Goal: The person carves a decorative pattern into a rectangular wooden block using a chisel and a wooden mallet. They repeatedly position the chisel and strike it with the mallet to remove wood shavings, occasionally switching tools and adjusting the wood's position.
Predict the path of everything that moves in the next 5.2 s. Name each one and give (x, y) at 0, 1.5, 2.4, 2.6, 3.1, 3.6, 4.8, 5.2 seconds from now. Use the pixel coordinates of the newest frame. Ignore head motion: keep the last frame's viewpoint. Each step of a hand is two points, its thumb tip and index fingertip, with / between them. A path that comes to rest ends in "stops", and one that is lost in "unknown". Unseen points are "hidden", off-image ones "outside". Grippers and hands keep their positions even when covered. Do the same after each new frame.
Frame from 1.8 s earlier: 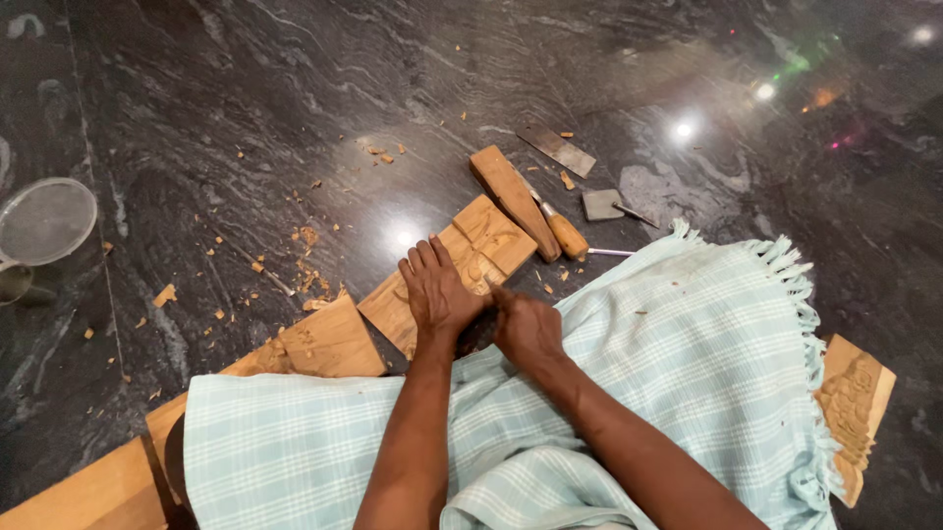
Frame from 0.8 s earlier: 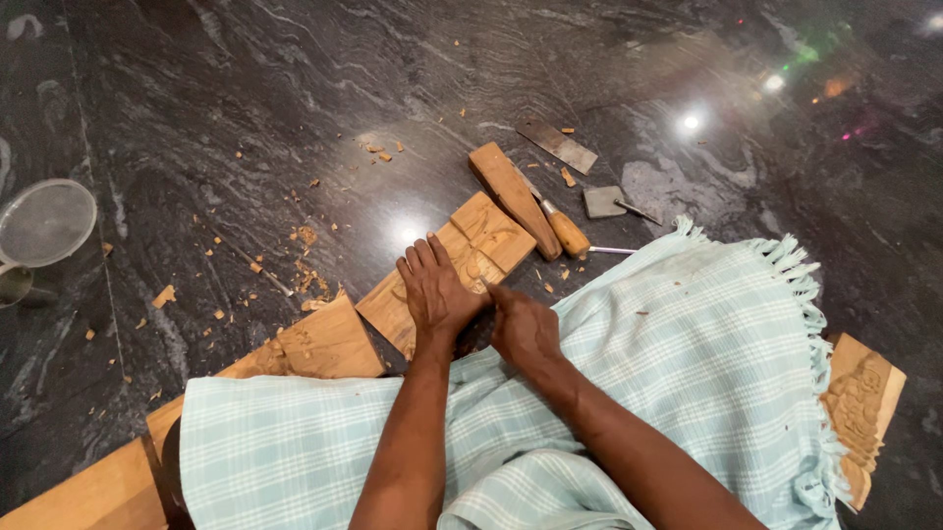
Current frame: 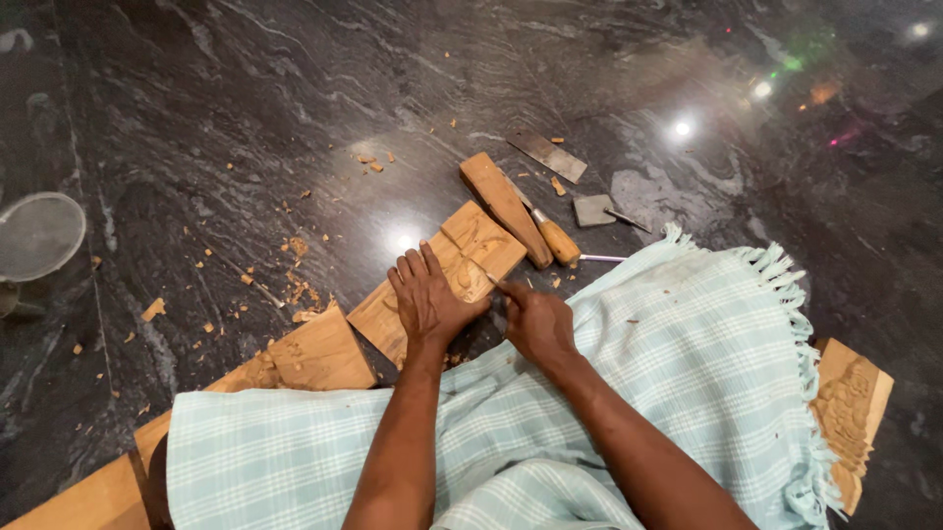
small dark-handled carving chisel: (497, 283) (494, 285) (484, 276) (485, 274) (483, 274) (484, 275) (498, 278) (478, 266)
left hand: (490, 299)/(420, 243) (485, 303)/(426, 247) (487, 305)/(427, 250) (490, 304)/(430, 249) (493, 299)/(430, 246) (490, 292)/(427, 246) (455, 332)/(386, 263) (456, 328)/(388, 261)
right hand: (513, 301)/(501, 284) (506, 304)/(496, 288) (491, 290)/(486, 277) (496, 285)/(488, 273) (490, 288)/(481, 270) (487, 295)/(486, 275) (508, 292)/(501, 280) (485, 281)/(474, 263)

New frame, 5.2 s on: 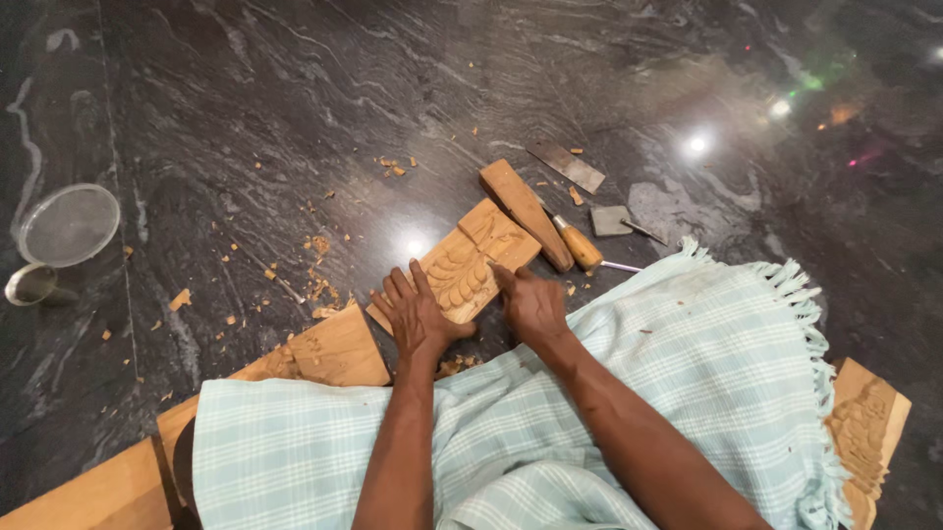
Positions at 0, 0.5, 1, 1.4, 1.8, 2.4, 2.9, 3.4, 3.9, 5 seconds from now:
wooden block with carved leaf pattern: (457, 272) (457, 272) (457, 272) (457, 272) (457, 272) (457, 272) (457, 272) (461, 286) (501, 305) (467, 309)
small dark-handled carving chisel: (498, 269) (494, 269) (516, 264) (533, 261) (552, 256) (548, 239) (572, 234) (576, 230) (587, 231) (596, 226)
left hand: (472, 330)/(408, 261) (469, 332)/(408, 265) (473, 332)/(413, 262) (473, 337)/(409, 266) (481, 327)/(420, 251) (481, 321)/(430, 251) (522, 339)/(510, 303) (441, 358)/(404, 278) (452, 359)/(456, 296) (430, 318)/(443, 298)
right hand: (504, 285)/(493, 266) (503, 291)/(492, 265) (509, 290)/(511, 288) (544, 288)/(541, 273) (566, 266)/(563, 258) (578, 238)/(583, 226) (598, 232)/(602, 223) (604, 230)/(608, 219) (615, 229)/(621, 221) (628, 229)/(634, 221)

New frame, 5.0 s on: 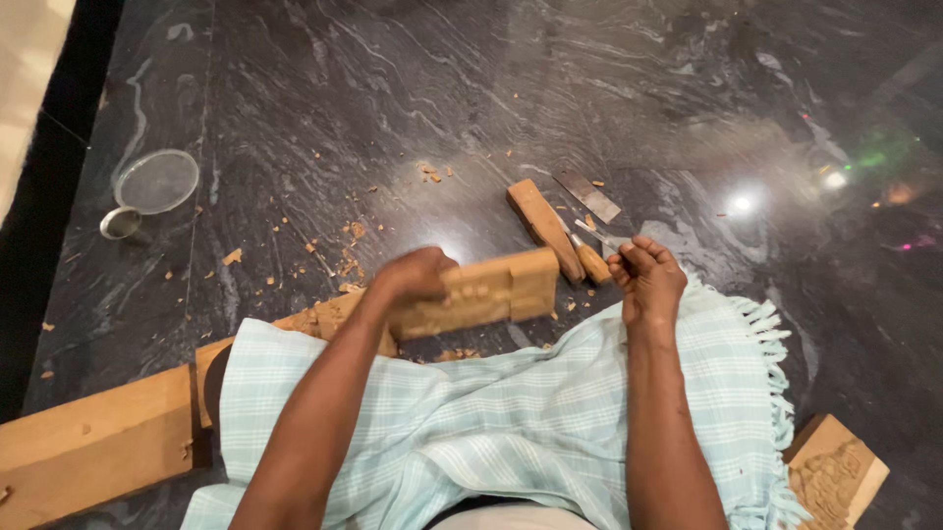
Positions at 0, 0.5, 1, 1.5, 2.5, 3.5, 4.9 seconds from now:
wooden block with carved leaf pattern: (474, 294) (453, 234) (474, 308) (463, 297) (455, 295) stops
small dark-handled carving chisel: (603, 240) (595, 240) (591, 242) (589, 247) (573, 258) (502, 320) (457, 266)
wooden club mallet: (545, 228) (545, 228) (545, 228) (545, 228) (545, 228) (545, 228) (563, 208)
left hand: (441, 299)/(456, 284) (425, 219)/(441, 211) (441, 285)/(472, 273) (459, 306)/(441, 242) (466, 377)/(460, 369) (489, 346)/(486, 317) (466, 283)/(472, 284)
right hand: (631, 245)/(639, 240) (621, 245)/(627, 239) (619, 248)/(626, 241) (614, 250)/(620, 245) (600, 258)/(592, 257) (498, 320)/(505, 300) (559, 261)/(561, 254)

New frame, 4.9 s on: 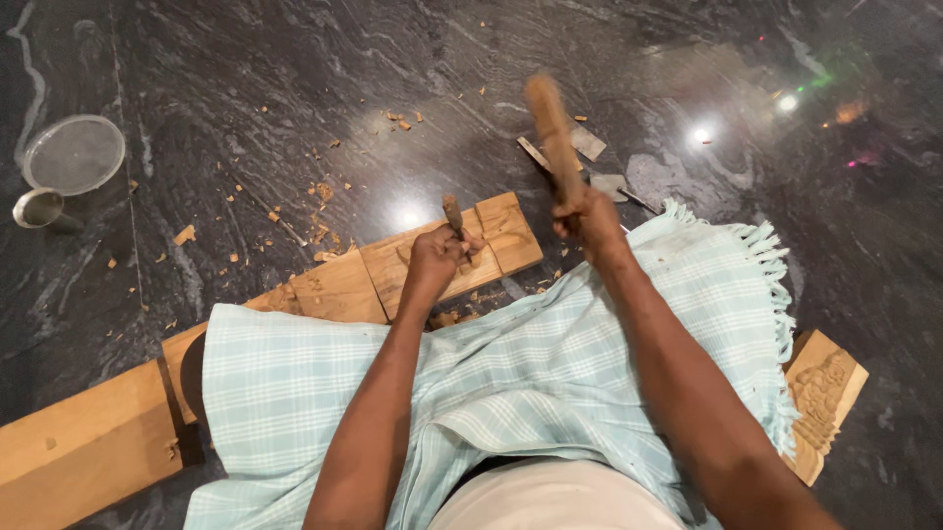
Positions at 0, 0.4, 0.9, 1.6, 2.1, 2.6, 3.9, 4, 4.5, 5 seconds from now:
small dark-handled carving chisel: (455, 222) (459, 222) (462, 226) (455, 222) (462, 222) (477, 230) (470, 226) (471, 228) (492, 230) (499, 241)
wooden club mallet: (560, 152) (623, 141) (573, 177) (599, 164) (592, 157) (538, 185) (569, 184) (566, 185) (561, 187) (543, 213)
left hand: (466, 240)/(473, 240) (463, 240)/(473, 242) (465, 245)/(471, 246) (464, 241)/(470, 241) (468, 242)/(477, 239) (473, 250)/(482, 244) (473, 247)/(484, 243) (474, 248)/(486, 244) (481, 249)/(491, 250) (481, 254)/(493, 250)
right hand: (559, 209)/(560, 200) (582, 194)/(589, 189) (546, 228)/(563, 222) (564, 215)/(578, 211) (559, 211)/(574, 203) (543, 246)/(570, 186) (562, 249)/(598, 184) (561, 250)/(598, 185) (556, 253)/(592, 183) (555, 273)/(575, 212)

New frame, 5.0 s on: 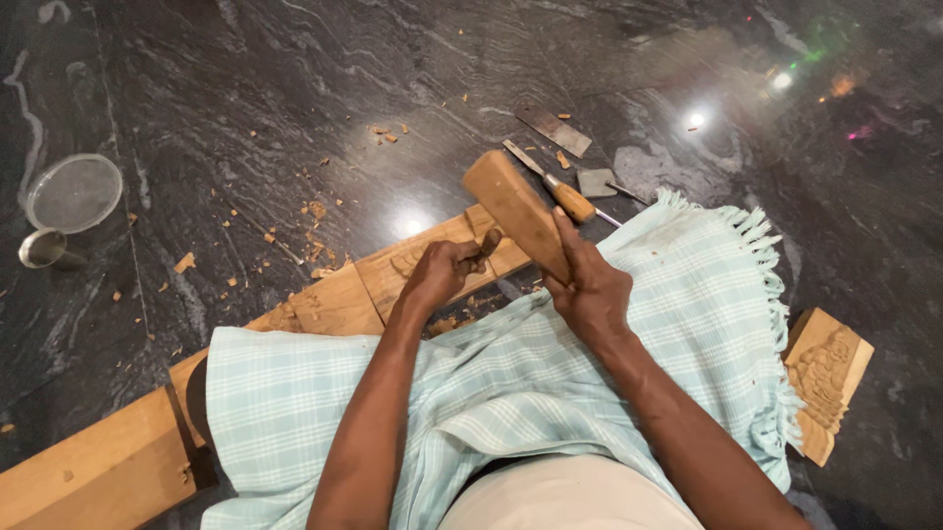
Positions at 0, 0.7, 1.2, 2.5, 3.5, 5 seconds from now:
small dark-handled carving chisel: (486, 247) (466, 233) (476, 238) (468, 236) (433, 223) (440, 238)
wooden club mallet: (523, 218) (545, 210) (535, 210) (537, 213) (532, 216) (516, 207)
left hand: (469, 261)/(481, 257) (464, 257)/(475, 249) (469, 257)/(481, 255) (463, 258)/(475, 254) (417, 240)/(429, 230) (425, 252)/(429, 254)
right hand: (541, 276)/(554, 214) (544, 273)/(578, 206) (539, 271)/(571, 205) (539, 276)/(570, 210) (545, 275)/(567, 210) (506, 255)/(513, 207)

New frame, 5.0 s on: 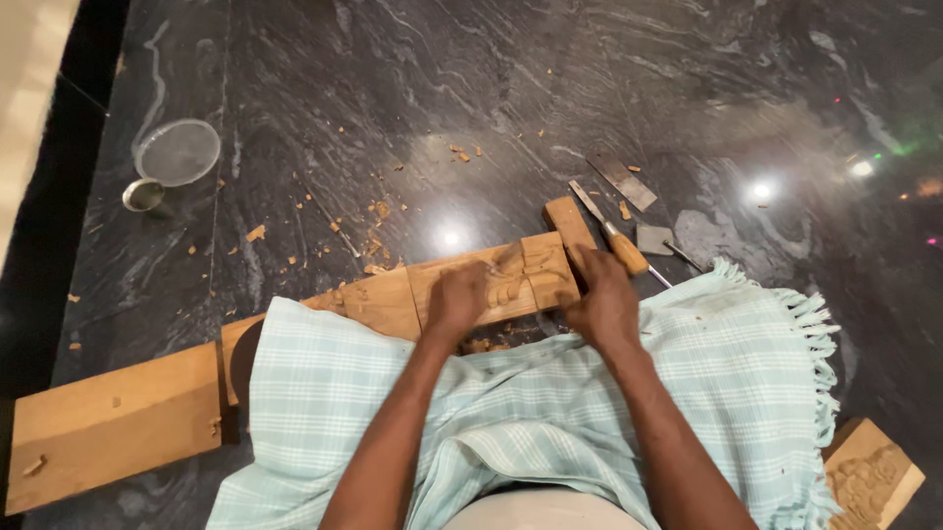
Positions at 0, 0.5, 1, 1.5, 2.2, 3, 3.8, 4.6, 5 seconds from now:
small dark-handled carving chisel: (498, 262) (557, 293) (581, 262) (581, 275) (575, 275) (574, 277) (552, 271) (553, 265) (559, 260)
left hand: (481, 273)/(484, 276) (478, 317)/(482, 317) (486, 298)/(461, 255) (500, 338)/(471, 254) (505, 336)/(482, 252) (495, 337)/(488, 257) (537, 311)/(483, 247) (539, 293)/(484, 246) (541, 294)/(486, 245)
right hand: (561, 292)/(577, 246) (557, 302)/(547, 293) (591, 281)/(590, 276) (582, 283)/(587, 282) (575, 288)/(580, 283) (576, 288)/(579, 280) (559, 281)/(557, 272) (564, 273)/(562, 263) (566, 270)/(569, 257)

